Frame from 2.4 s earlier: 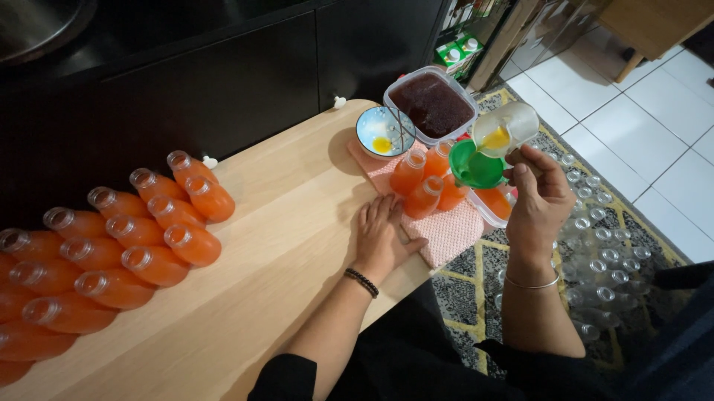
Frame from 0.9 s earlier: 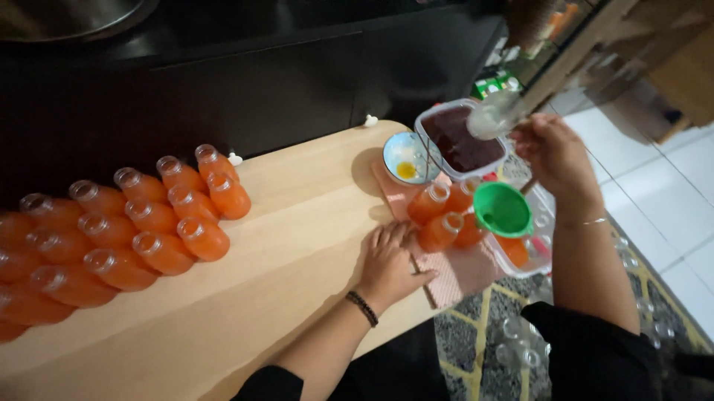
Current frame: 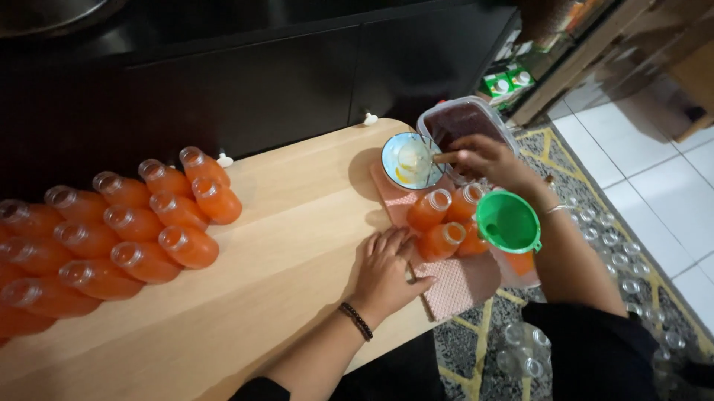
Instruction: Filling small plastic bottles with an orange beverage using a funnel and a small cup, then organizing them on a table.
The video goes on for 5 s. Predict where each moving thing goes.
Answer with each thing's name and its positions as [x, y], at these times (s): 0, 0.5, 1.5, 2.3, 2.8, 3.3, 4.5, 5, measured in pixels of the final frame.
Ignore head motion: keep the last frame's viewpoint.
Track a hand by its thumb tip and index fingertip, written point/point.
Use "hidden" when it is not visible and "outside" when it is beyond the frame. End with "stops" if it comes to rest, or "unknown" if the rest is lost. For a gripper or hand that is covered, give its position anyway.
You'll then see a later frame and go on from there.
small clear cup with wooden handle: [414, 159] [401, 170] stops
green plastic funnel: [508, 222] [507, 222] [415, 155] [399, 158] stops
small bottle of orange drink: [441, 242] [441, 242] [441, 242] [438, 240] [427, 250] [289, 284] [183, 292] [154, 312]
small bottle of orange drink: [472, 239] [472, 239] [472, 239] [473, 236] [462, 251] [333, 260] [211, 235] [206, 240]
left hand: [435, 280]/[416, 237] [434, 276]/[416, 234] [438, 270]/[418, 235] [443, 261]/[419, 229] [436, 268]/[415, 231] [317, 290]/[280, 258] [230, 289]/[181, 268] [203, 302]/[157, 285]
right hand: [457, 154]/[450, 146] [520, 202]/[505, 190] [427, 145]/[427, 137] [455, 249]/[487, 223] [442, 262]/[473, 239] [326, 276]/[349, 233] [211, 264]/[226, 216] [192, 321]/[183, 287]

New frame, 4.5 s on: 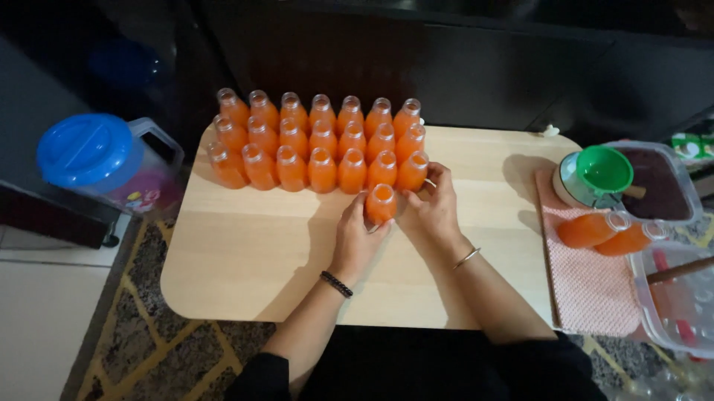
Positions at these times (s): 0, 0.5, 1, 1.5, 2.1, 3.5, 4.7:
small bottle of orange drink: [380, 205] [353, 210] [248, 209] [216, 195] [215, 190] [235, 193] [235, 193]
small bottle of orange drink: [590, 228] [590, 228] [590, 228] [590, 228] [590, 228] [590, 228] [545, 230]
small bottle of orange drink: [629, 238] [629, 238] [629, 238] [629, 238] [629, 238] [629, 238] [583, 239]
left hand: [395, 223]/[367, 191] [367, 225]/[340, 197] [274, 226]/[244, 199] [244, 219]/[212, 173] [244, 210]/[214, 171] [513, 276]/[508, 232] [550, 252]/[538, 212]
right hand: [394, 196]/[423, 163] [362, 233]/[367, 204] [283, 239]/[273, 205] [254, 229]/[243, 193] [251, 227]/[241, 190] [610, 257]/[627, 250] [555, 248]/[596, 230]

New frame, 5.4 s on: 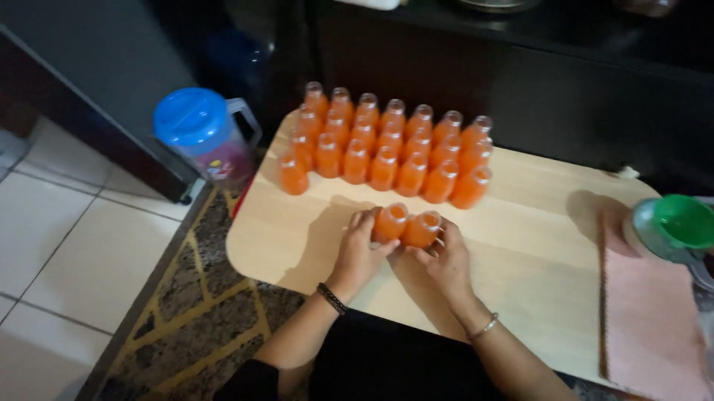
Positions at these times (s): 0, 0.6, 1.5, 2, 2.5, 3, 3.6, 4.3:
small bottle of orange drink: [389, 223] [330, 194] [322, 180] stops
small bottle of orange drink: [422, 229] [357, 198] [346, 187] stops
left hand: [400, 245]/[381, 209] [343, 214]/[318, 184] [331, 204]/[312, 197] [323, 197]/[310, 193] [322, 196]/[273, 174] [327, 201]/[274, 176] [344, 208]/[269, 174] [347, 210]/[269, 176]
right hand: [409, 248]/[440, 213] [341, 220]/[357, 189] [334, 208]/[354, 189] [344, 205]/[359, 192] [336, 203]/[356, 184] [349, 205]/[361, 187] [428, 207]/[481, 165] [445, 203]/[481, 175]

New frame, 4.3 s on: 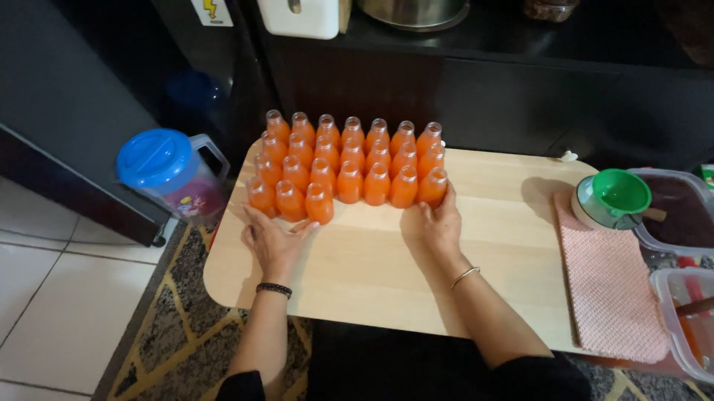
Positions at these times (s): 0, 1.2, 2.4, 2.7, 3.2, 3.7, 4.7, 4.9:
left hand: [321, 224]/[241, 202] [229, 126]/[258, 121] [254, 114]/[272, 107] [250, 119]/[266, 111] [238, 158]/[253, 144] [243, 161]/[252, 146] [252, 170]/[251, 147] [250, 170]/[250, 146]
right hand: [411, 204]/[439, 174] [429, 132]/[429, 111] [448, 136]/[439, 119] [456, 142]/[449, 126] [450, 158]/[443, 138] [421, 213]/[437, 196] [289, 221]/[303, 198] [285, 221]/[301, 196]

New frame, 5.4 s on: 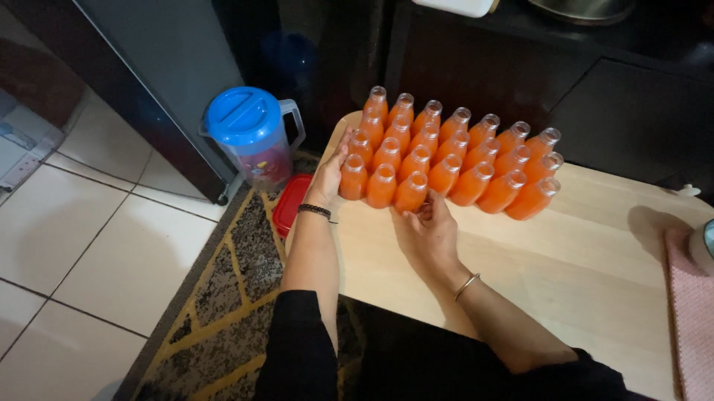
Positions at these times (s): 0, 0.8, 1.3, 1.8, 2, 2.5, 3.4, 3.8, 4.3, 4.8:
left hand: [348, 147]/[352, 125] [365, 240]/[342, 197] [480, 319]/[475, 272] [616, 388]/[639, 353] outside outside outside outside outside [693, 308]/[683, 264]
right hand: [392, 212]/[413, 186] [478, 281]/[488, 253] [547, 328]/[559, 303] [651, 392]/[648, 363] outside outside outside outside outside outside

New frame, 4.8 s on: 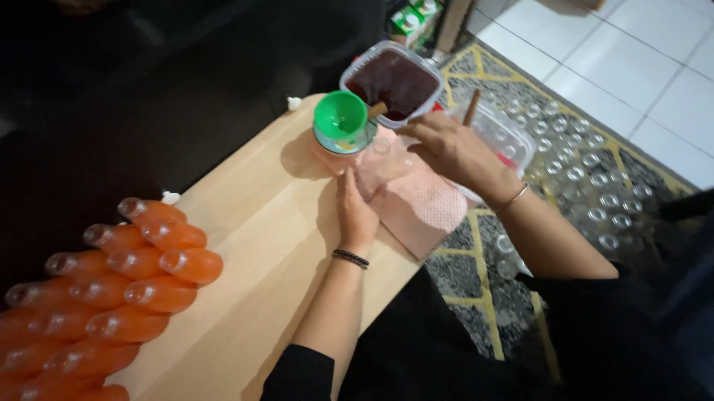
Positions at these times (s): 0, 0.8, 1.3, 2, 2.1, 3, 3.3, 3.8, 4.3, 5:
green plastic funnel: [340, 116] [340, 116] [340, 116] [340, 116] [340, 116] [340, 116] [340, 116] [340, 116] [344, 113] [419, 115]
empty clear bottle: hidden [533, 267] [435, 212] [390, 192] stops
empty clear bottle: hidden hidden hidden [527, 241] [524, 240] [482, 217] [416, 190] [422, 173] stops
left hand: [386, 183]/[352, 163] [385, 189]/[353, 163] [358, 189]/[355, 176] [407, 205]/[370, 175] [411, 205]/[372, 175] [404, 202]/[381, 181] [404, 206]/[377, 180] [406, 203]/[372, 175] [411, 202]/[377, 180] [413, 205]/[373, 175]
right hand: [405, 150]/[397, 134] [528, 262]/[532, 267] [442, 212]/[455, 201] [489, 217]/[494, 209] [502, 228]/[507, 224] [499, 200]/[506, 212] [430, 178]/[443, 175] [409, 143]/[411, 124] [369, 100]/[364, 101] [437, 106]/[431, 105]

